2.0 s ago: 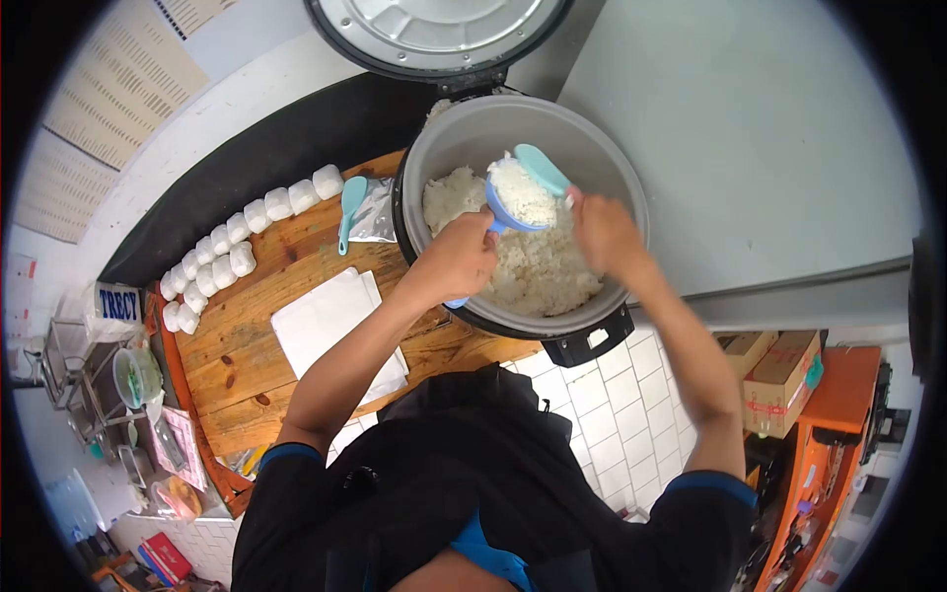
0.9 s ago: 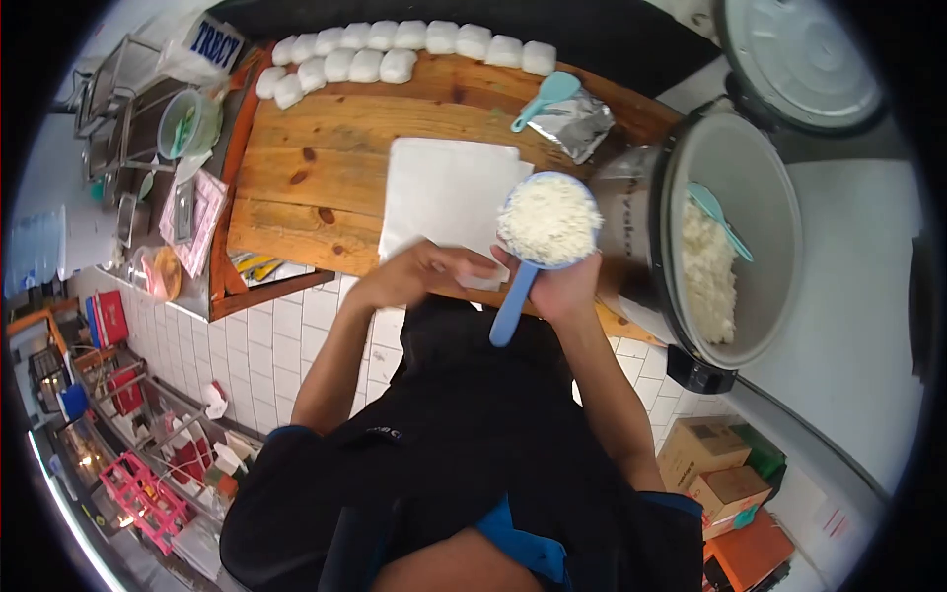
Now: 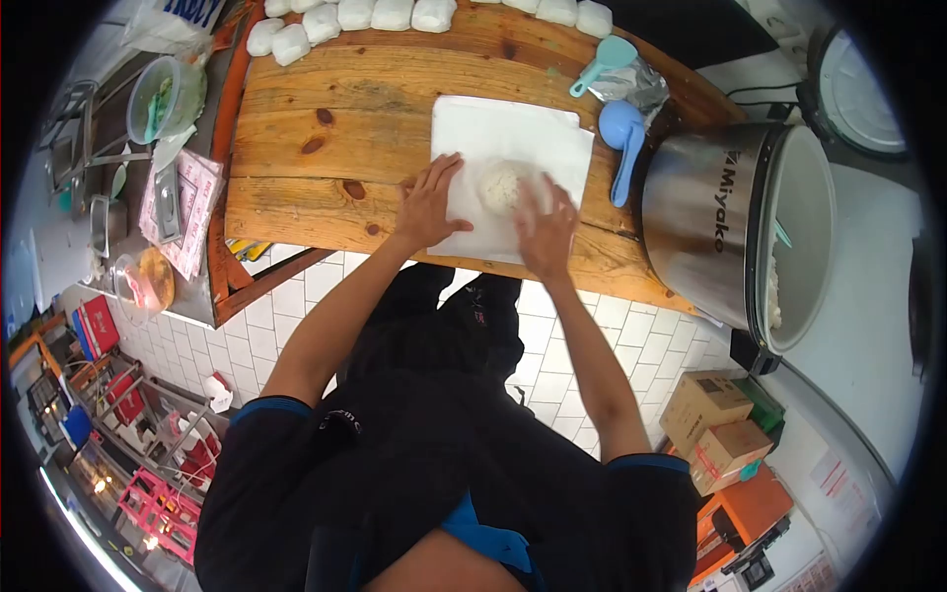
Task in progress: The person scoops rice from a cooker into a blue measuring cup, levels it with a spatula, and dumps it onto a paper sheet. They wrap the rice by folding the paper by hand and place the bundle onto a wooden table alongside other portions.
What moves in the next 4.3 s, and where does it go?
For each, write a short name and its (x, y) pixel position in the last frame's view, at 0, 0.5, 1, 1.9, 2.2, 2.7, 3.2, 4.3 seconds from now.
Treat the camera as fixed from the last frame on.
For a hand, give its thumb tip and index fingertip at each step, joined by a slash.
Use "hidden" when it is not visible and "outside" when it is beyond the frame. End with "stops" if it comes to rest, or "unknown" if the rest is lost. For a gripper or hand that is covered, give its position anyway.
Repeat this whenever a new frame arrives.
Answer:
white paper rice wrapper: (506, 181) (505, 185) (508, 191) (493, 208) (499, 199) (492, 209) (492, 213) (462, 1)
left hand: (469, 223)/(459, 159) (472, 224)/(464, 170) (498, 268)/(499, 221) (421, 199)/(417, 203) (483, 213)/(483, 187) (456, 208)/(457, 176) (455, 195)/(462, 180) (333, 262)/(336, 258)
right hand: (527, 203)/(539, 174) (542, 227)/(551, 215) (551, 232)/(566, 208) (547, 214)/(548, 229) (536, 160)/(539, 152) (483, 241)/(490, 204) (526, 215)/(531, 207) (467, 9)/(494, 14)

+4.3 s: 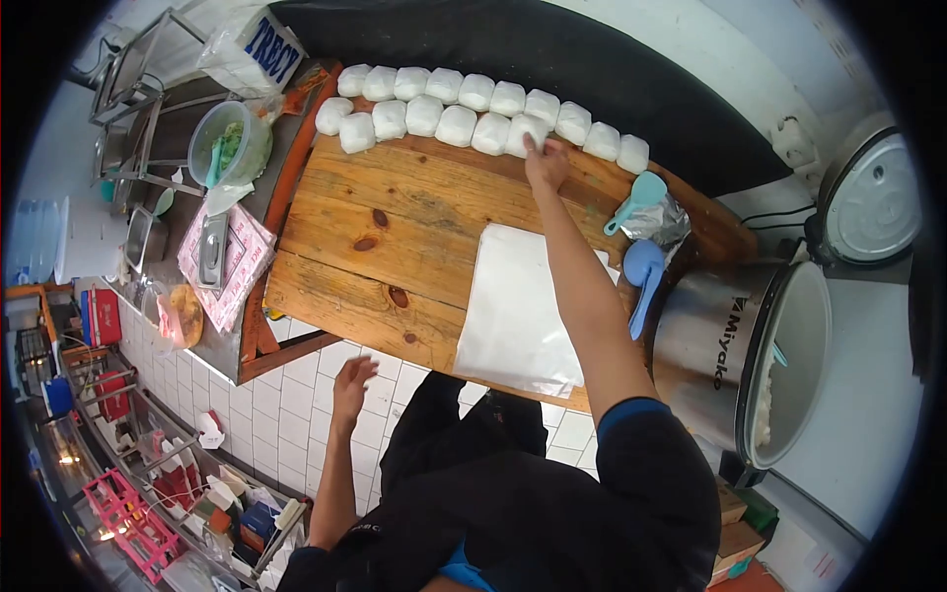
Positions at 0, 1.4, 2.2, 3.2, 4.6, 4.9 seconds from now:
blue measuring cup: (644, 268) (691, 254) (697, 263) (594, 277) (774, 328) (780, 343)
teal rice spatula: (780, 355) (758, 312) (781, 364) (772, 336) (798, 379) (793, 366)
left hand: (370, 360)/(371, 355) (747, 322)/(742, 301) (744, 324)/(736, 301) (639, 328)/(639, 320) (784, 360)/(783, 363) (781, 382)/(771, 382)
right hand: (525, 138)/(548, 145) (772, 344)/(774, 326) (786, 378)/(787, 377) (772, 342)/(771, 343) (797, 433)/(806, 415) (807, 404)/(788, 417)

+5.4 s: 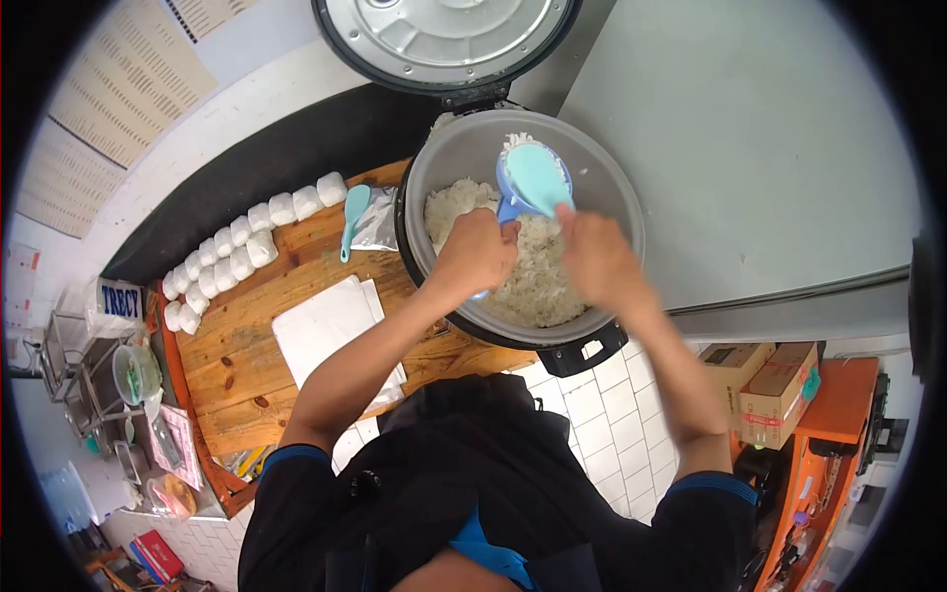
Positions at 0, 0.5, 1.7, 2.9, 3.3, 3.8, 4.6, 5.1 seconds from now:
blue measuring cup: (521, 185) (524, 189) (332, 364) (381, 283) stops
teal rice spatula: (540, 181) (578, 170) (509, 226) stops
white paper rice wrapper: (329, 337) (329, 337) (329, 337) (326, 362) (330, 373) (313, 377) (332, 388) (317, 385)
left hand: (517, 223)/(499, 236) (505, 229)/(481, 241) (324, 399)/(294, 360) (303, 396)/(308, 392) (306, 401)/(303, 400) (313, 385)/(293, 364) (315, 391)/(313, 386) (313, 381)/(321, 372)
right hand: (573, 202)/(586, 233) (583, 189)/(592, 214) (317, 376)/(314, 353) (372, 363)/(373, 360) (364, 345)/(380, 347) (323, 377)/(315, 368) (358, 376)/(349, 365) (316, 383)/(324, 364)

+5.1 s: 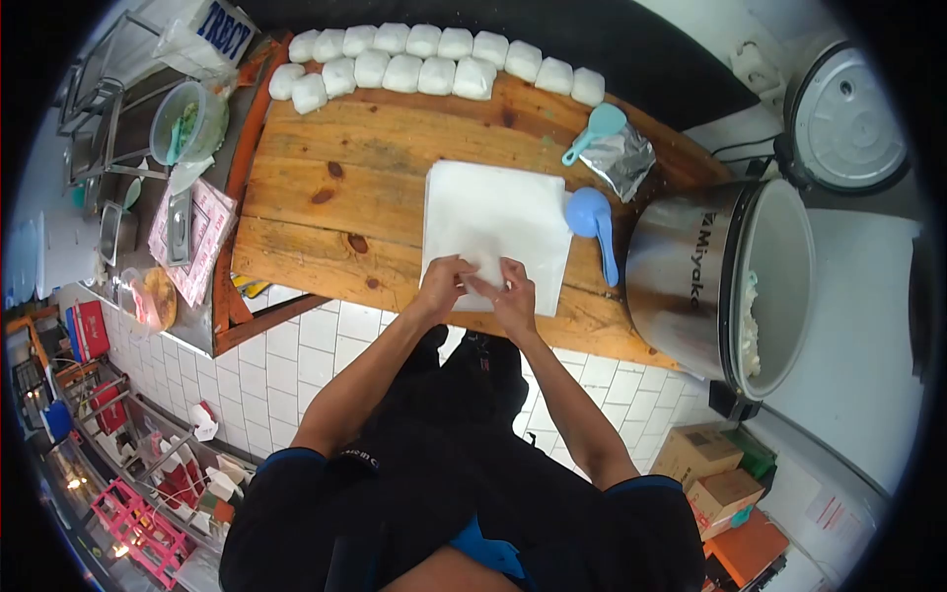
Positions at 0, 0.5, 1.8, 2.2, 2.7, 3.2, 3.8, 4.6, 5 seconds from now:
blue measuring cup: (589, 215) (589, 215) (639, 173) (646, 181) (643, 177) (689, 182) (761, 267) (764, 270) (777, 273)
teal rice spatula: (753, 278) hidden (757, 272) (739, 278) (738, 261) (741, 327) (791, 289) (789, 270) (790, 279)
white paper rice wrapper: (482, 277) (508, 83) stops
left hand: (468, 265)/(479, 258) (368, 307)/(366, 301) (713, 238)/(710, 227) (713, 238)/(710, 227) (716, 242)/(711, 210) (723, 232)/(722, 209) (777, 294)/(776, 299) (768, 303)/(751, 300) (781, 301)/(768, 290)
right hand: (477, 271)/(491, 253) (516, 92)/(531, 88) (760, 289)/(761, 286) (755, 288)/(757, 295) (747, 251)/(745, 249) (749, 328)/(740, 315) (784, 327)/(794, 301) (802, 304)/(788, 324) (797, 317)/(782, 329)

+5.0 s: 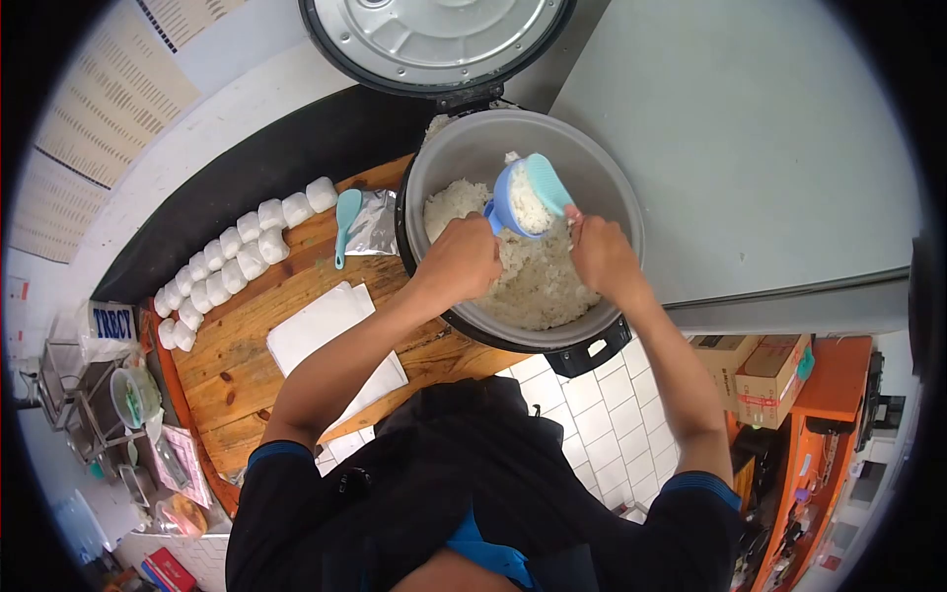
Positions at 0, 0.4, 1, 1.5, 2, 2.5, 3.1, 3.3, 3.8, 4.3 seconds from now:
blue measuring cup: (518, 201) (522, 200) (502, 214) (333, 340) (323, 367) (358, 278) (376, 255) stops
teal rice spatula: (549, 185) (540, 195) (563, 200) (547, 251) stops
white paper rice wrapper: (329, 343) (329, 343) (329, 343) (329, 343) (329, 343) (329, 343) (332, 358) (330, 360) (324, 364) (334, 380)
left hand: (500, 240)/(482, 243) (509, 243)/(488, 246) (478, 266)/(460, 275) (332, 396)/(347, 390) (320, 402)/(289, 370) (325, 403)/(291, 368) (326, 401)/(293, 368) (325, 401)/(293, 369) (333, 417)/(322, 395) (306, 399)/(306, 409)
right hand: (576, 214)/(584, 235) (566, 226)/(569, 254) (580, 223)/(581, 243) (396, 339)/(387, 317) (309, 368)/(311, 346) (343, 281)/(356, 266) (365, 375)/(356, 355) (366, 370)/(359, 355) (377, 378)/(355, 359) (369, 361)/(377, 366)

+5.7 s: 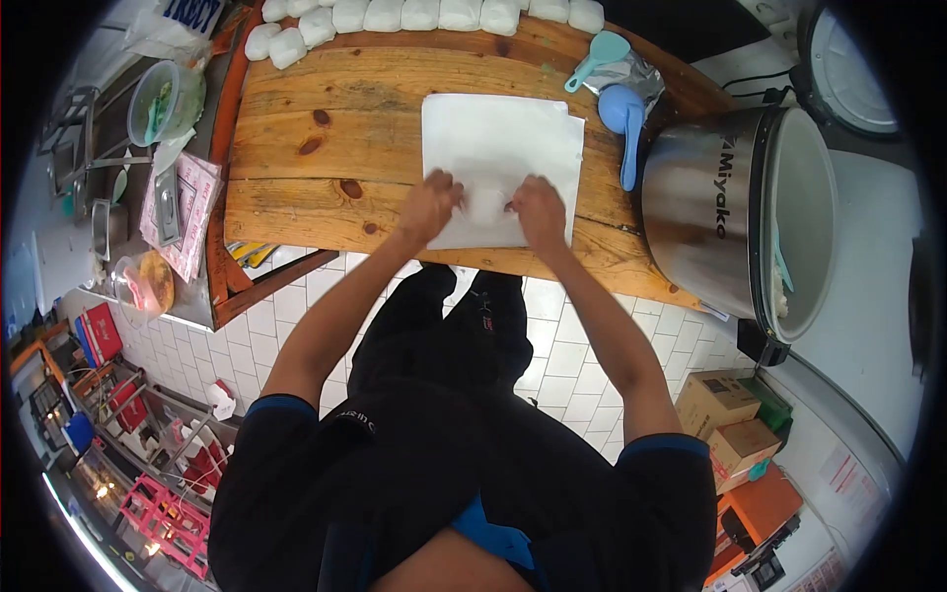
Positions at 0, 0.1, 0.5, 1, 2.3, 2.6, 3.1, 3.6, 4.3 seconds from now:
blue measuring cup: (621, 112) (621, 112) (621, 112) (621, 112) (736, 100) (723, 107) (698, 77) (810, 189) (818, 170)
teal rice spatula: (780, 260) (780, 260) (780, 260) (780, 260) (756, 171) (750, 221) (769, 247) (830, 226) (761, 198)
white paper rice wrapper: (485, 201) (485, 204) (499, 198) (539, 24) (615, 25) stops
left hand: (453, 199)/(458, 185) (460, 206)/(463, 194) (493, 202)/(496, 192) (359, 223)/(362, 216) (747, 138)/(720, 93) (737, 148)/(717, 114) (719, 131)/(713, 125) (795, 201)/(788, 190) (805, 189)/(807, 165)
right hand: (512, 205)/(517, 193) (502, 216)/(509, 197) (494, 205)/(504, 188) (527, 29)/(548, 36) (776, 193)/(777, 198) (762, 224)/(758, 225) (771, 247)/(769, 242) (845, 262)/(846, 257) (765, 205)/(761, 206)

